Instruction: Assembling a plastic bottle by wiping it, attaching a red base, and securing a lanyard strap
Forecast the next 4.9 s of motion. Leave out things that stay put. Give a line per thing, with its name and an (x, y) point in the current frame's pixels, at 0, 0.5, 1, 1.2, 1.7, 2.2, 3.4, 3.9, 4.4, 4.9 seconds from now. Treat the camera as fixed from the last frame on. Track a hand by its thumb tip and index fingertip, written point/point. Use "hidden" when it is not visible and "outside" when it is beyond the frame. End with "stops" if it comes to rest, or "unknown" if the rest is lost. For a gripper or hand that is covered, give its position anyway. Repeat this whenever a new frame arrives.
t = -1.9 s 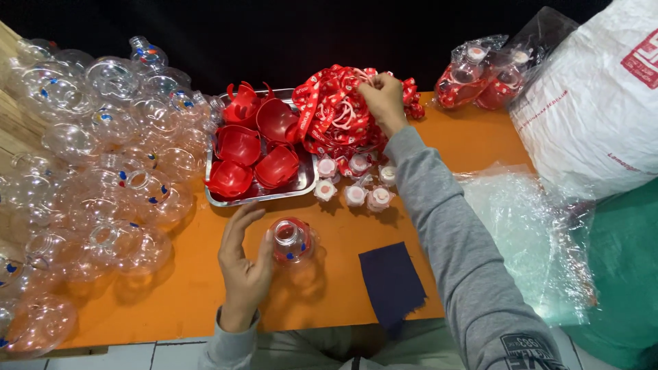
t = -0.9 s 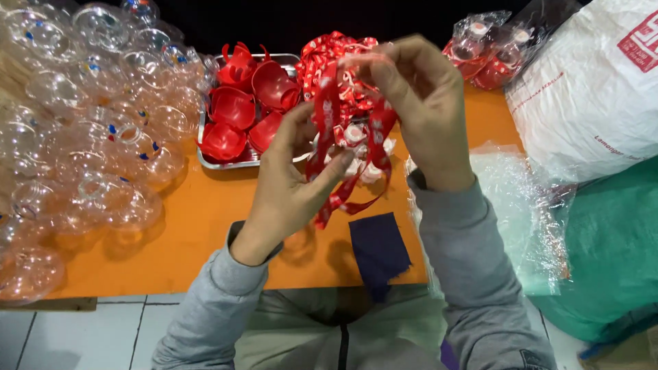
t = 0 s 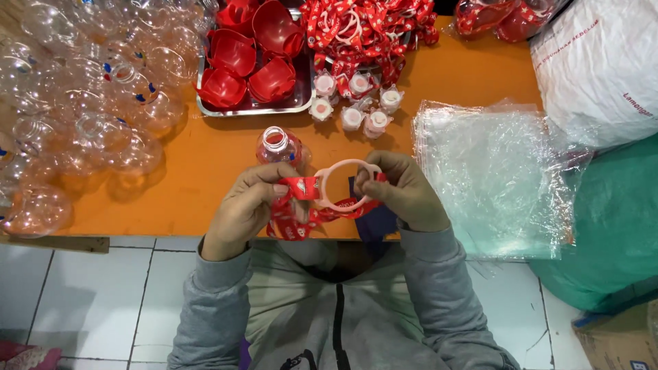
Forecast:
red printed lanyard with pink ring: (324, 200) (325, 225) (324, 194) (318, 189) (302, 176) (328, 167) (315, 179) (309, 166) (316, 169) (313, 179)
left hand: (287, 189)/(307, 186) (291, 243)/(306, 209) (278, 204)/(287, 184) (270, 196)/(280, 176) (205, 211)/(206, 195) (235, 178)/(244, 170) (311, 199)/(294, 155) (233, 176)/(250, 182) (278, 178)/(277, 164) (301, 175)/(322, 167)
right hand: (361, 183)/(360, 174) (381, 160)/(365, 171) (391, 152)/(379, 159) (395, 140)/(379, 146) (405, 125)/(386, 127) (426, 118)/(406, 119) (357, 127)/(338, 146) (383, 113)/(362, 123) (386, 144)/(378, 149) (318, 192)/(303, 174)

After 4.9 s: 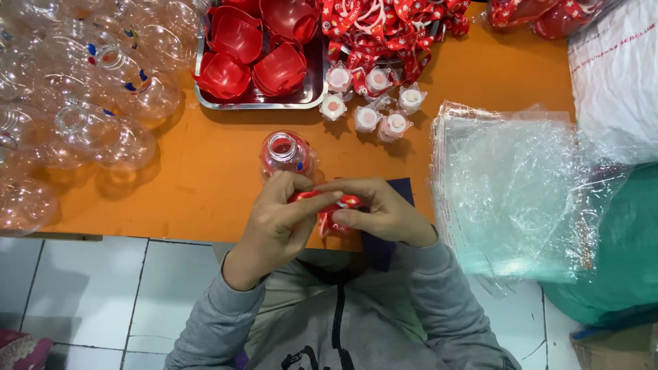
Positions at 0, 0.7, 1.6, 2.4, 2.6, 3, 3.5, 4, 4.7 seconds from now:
red printed lanyard with pink ring: (327, 206) (317, 200) (325, 206) (312, 216) (310, 211) (307, 208) (304, 211) (300, 206) (295, 206)
left hand: (314, 201)/(339, 196) (279, 199)/(301, 182) (287, 209)/(305, 205) (303, 210)/(309, 213) (304, 219)/(302, 201) (291, 208)/(286, 185) (304, 203)/(309, 195) (282, 175)/(282, 174) (274, 157)/(273, 160)
right hand: (332, 219)/(315, 196) (331, 222)/(329, 195) (352, 213)/(342, 206) (325, 187)/(321, 196) (334, 173)/(330, 184) (337, 169)/(332, 177) (310, 179)/(305, 184) (310, 161)/(316, 163) (309, 148)/(316, 156)

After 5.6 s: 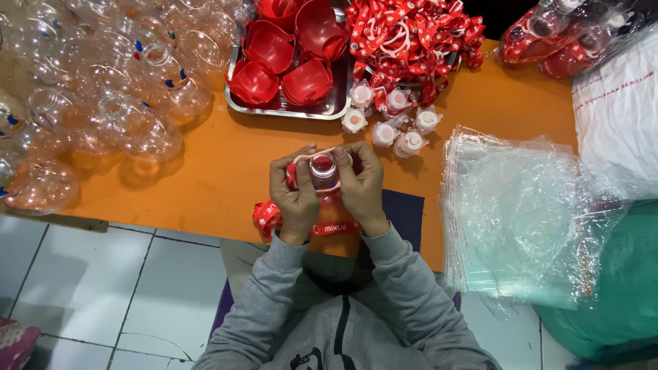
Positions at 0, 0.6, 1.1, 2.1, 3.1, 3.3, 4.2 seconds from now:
red printed lanyard with pink ring: (317, 211) (319, 213) (317, 215) (315, 214) (346, 180) (336, 193) (342, 203)
clear plastic bottle with red base: (323, 177) (326, 181) (323, 180) (326, 180) (311, 175) (309, 172) (315, 173)
left hand: (303, 161)/(306, 161) (298, 162)/(299, 168) (294, 159)/(293, 167) (302, 168)/(301, 178) (321, 210)/(309, 159) (319, 208)/(303, 160) (315, 203)/(309, 164)
right hand: (337, 148)/(338, 162) (347, 155)/(346, 173) (346, 161)/(341, 177) (350, 175)/(349, 185) (380, 174)/(365, 147) (381, 174)/(367, 153) (343, 188)/(348, 201)

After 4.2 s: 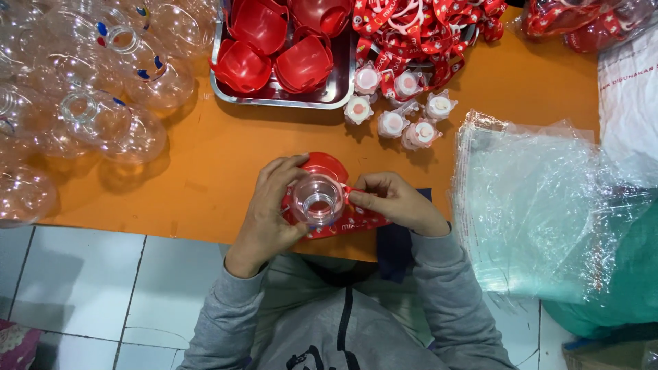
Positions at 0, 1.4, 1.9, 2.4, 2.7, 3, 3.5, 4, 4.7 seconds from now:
red printed lanyard with pink ring: (347, 214) (361, 217) (364, 220) (362, 220) (353, 219) (349, 219) (328, 223) (316, 213) (319, 207)
clear plastic bottle with red base: (318, 193) (328, 208) (329, 213) (327, 213) (322, 203) (325, 200) (327, 197) (328, 197) (342, 187)
left hand: (317, 214)/(310, 173) (342, 234)/(334, 185) (339, 235)/(332, 189) (341, 238)/(335, 188) (330, 226)/(327, 176) (326, 229)/(326, 170) (303, 219)/(299, 181) (246, 188)/(258, 178) (250, 199)/(246, 182)
right hand: (348, 196)/(353, 209) (354, 207)/(356, 210) (368, 207)/(371, 211) (361, 186)/(363, 197) (358, 174)/(359, 188) (364, 183)/(362, 190) (367, 189)/(367, 188) (371, 189)/(372, 191) (417, 180)/(407, 165)

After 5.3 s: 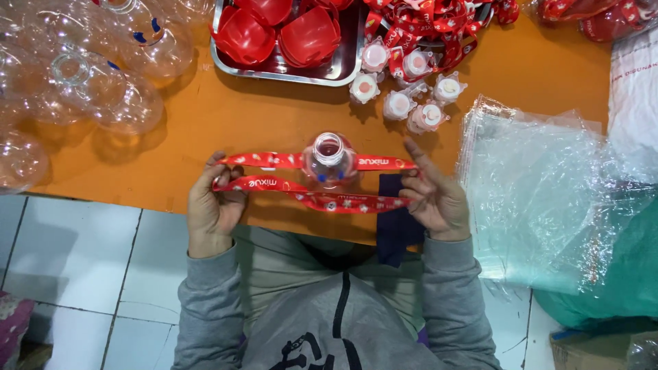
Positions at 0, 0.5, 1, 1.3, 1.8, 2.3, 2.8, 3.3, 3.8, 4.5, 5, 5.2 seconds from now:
clear plastic bottle with red base: (330, 162) (334, 171) (336, 167) (344, 160) (340, 167) (338, 160) (344, 165) (353, 164) (343, 165) (350, 161) stops
left hand: (220, 167)/(221, 154) (250, 182)/(241, 146) (264, 186)/(256, 154) (274, 188)/(266, 161) (233, 174)/(217, 149) (248, 182)/(242, 162) (230, 173)/(232, 154) (248, 180)/(237, 154) (253, 180)/(241, 152) (285, 193)/(279, 172) (267, 180)/(271, 183) (266, 180)/(270, 183)
right hand: (428, 167)/(406, 141) (402, 178)/(408, 144) (398, 177)/(412, 142) (393, 177)/(402, 147) (407, 171)/(419, 140) (398, 172)/(411, 146) (416, 167)/(416, 153) (428, 166)/(418, 172) (422, 178)/(417, 154) (364, 193)/(406, 142) (338, 187)/(368, 126) (356, 190)/(387, 127)

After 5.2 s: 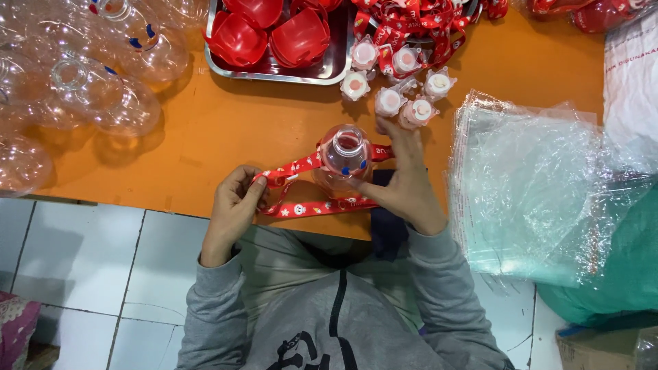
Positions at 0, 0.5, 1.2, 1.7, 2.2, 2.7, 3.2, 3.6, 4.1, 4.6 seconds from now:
red printed lanyard with pink ring: (311, 186) (331, 184) (335, 173) (334, 179) (337, 182) (338, 181) (333, 194) (341, 195) (353, 193) (353, 196)
clear plastic bottle with red base: (343, 155) (348, 161) (349, 154) (346, 158) (360, 165) (363, 163) stops
left hand: (262, 177)/(267, 180) (273, 181)/(268, 172) (261, 191)/(259, 165) (259, 173)/(261, 168) (266, 172)/(264, 166) (259, 167)/(254, 160) (264, 185)/(264, 169) (301, 198)/(277, 155) (368, 194)/(359, 144) (351, 207)/(345, 138)
right hand: (349, 184)/(378, 121) (402, 169)/(404, 146) (424, 144)/(418, 149) (414, 167)/(421, 153) (422, 167)/(436, 153) (429, 165)/(435, 151) (415, 170)/(422, 158) (397, 173)/(399, 167) (404, 150)/(404, 164) (402, 171)/(403, 141)

